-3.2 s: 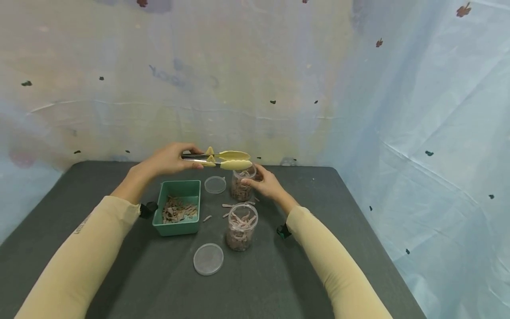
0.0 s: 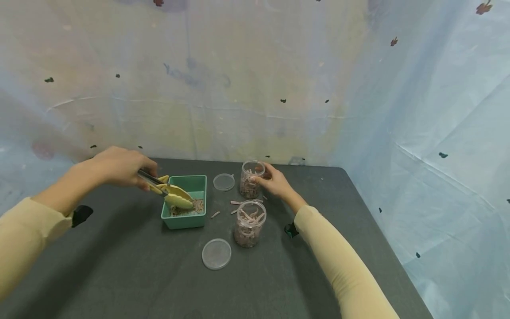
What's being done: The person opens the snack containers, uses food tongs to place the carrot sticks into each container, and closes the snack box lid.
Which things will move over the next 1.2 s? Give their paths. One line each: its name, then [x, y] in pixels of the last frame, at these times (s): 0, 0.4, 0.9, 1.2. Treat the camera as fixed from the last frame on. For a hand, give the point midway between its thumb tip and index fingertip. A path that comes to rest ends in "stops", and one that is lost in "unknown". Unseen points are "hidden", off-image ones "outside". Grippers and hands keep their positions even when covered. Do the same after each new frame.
yellow-tipped metal tongs: [159, 186] [162, 179] [164, 171] [176, 160]
left hand: [149, 188] [150, 181] [151, 173] [166, 162]

